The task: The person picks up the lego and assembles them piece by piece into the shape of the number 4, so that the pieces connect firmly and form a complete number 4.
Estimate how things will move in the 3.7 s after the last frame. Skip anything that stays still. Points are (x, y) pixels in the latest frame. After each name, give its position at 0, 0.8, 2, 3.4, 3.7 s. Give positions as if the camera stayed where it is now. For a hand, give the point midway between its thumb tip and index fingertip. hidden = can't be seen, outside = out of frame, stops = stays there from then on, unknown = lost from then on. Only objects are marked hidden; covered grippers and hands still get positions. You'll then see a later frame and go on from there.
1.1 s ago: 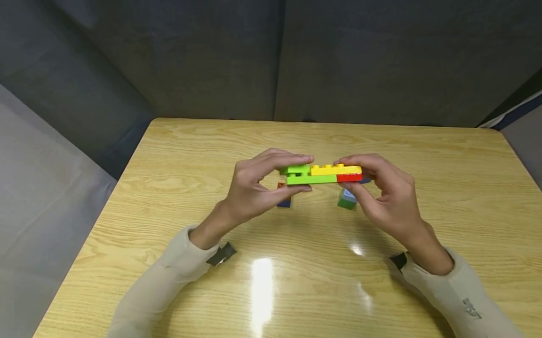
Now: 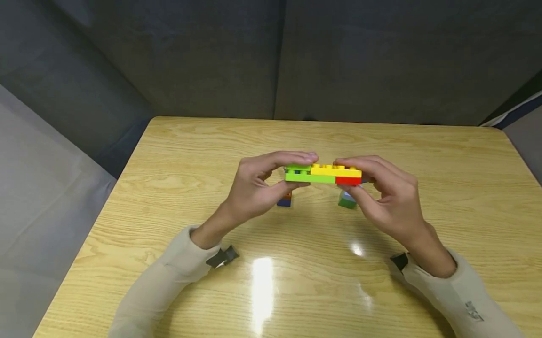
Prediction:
yellow, lime and red lego bar: (325, 175) (324, 181) (312, 166) (294, 161) (303, 164)
small lime green lego brick: (298, 169) (296, 176) (285, 175) (284, 183) (292, 189)
tall blue lego brick: (365, 178) (365, 178) (365, 178) (367, 159) (353, 163)
left hand: (316, 176) (325, 183) (320, 166) (306, 148) (313, 149)
right hand: (348, 175) (348, 180) (358, 155) (364, 159) (360, 156)

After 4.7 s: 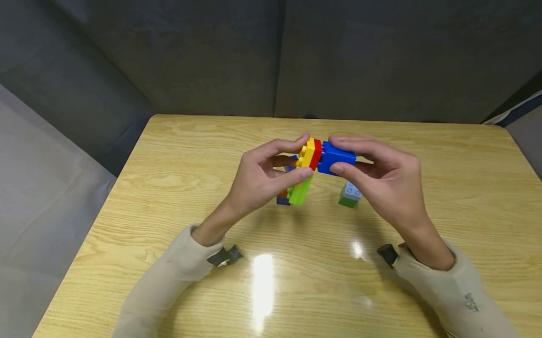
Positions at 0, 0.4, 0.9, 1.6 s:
yellow, lime and red lego bar: (305, 166) (303, 169) (302, 168) (281, 152)
small lime green lego brick: (290, 192) (288, 193) (287, 194) (273, 178)
tall blue lego brick: (337, 159) (334, 162) (332, 161) (308, 141)
left hand: (311, 162) (310, 165) (312, 163) (291, 138)
right hand: (341, 157) (337, 162) (333, 160) (341, 137)

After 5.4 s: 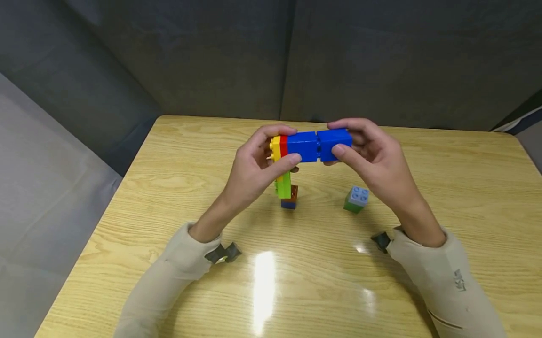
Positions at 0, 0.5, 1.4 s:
yellow, lime and red lego bar: (281, 161) (280, 162) (290, 174)
small lime green lego brick: (279, 187) (277, 189) (273, 201)
tall blue lego brick: (302, 146) (303, 149) (319, 174)
tall blue lego brick: (335, 145) (334, 148) (339, 186)
left hand: (301, 146) (300, 148) (315, 166)
right hand: (339, 138) (336, 144) (327, 172)

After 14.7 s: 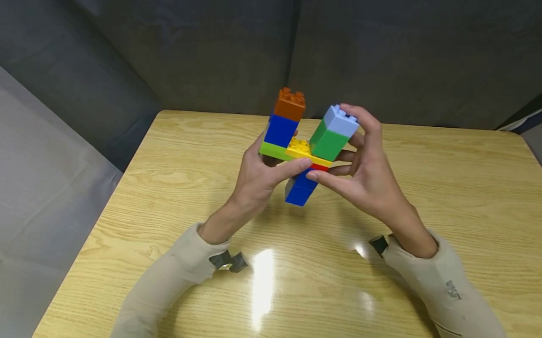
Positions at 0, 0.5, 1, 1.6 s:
right hand: (332, 144) (330, 144) (330, 144) (340, 134)

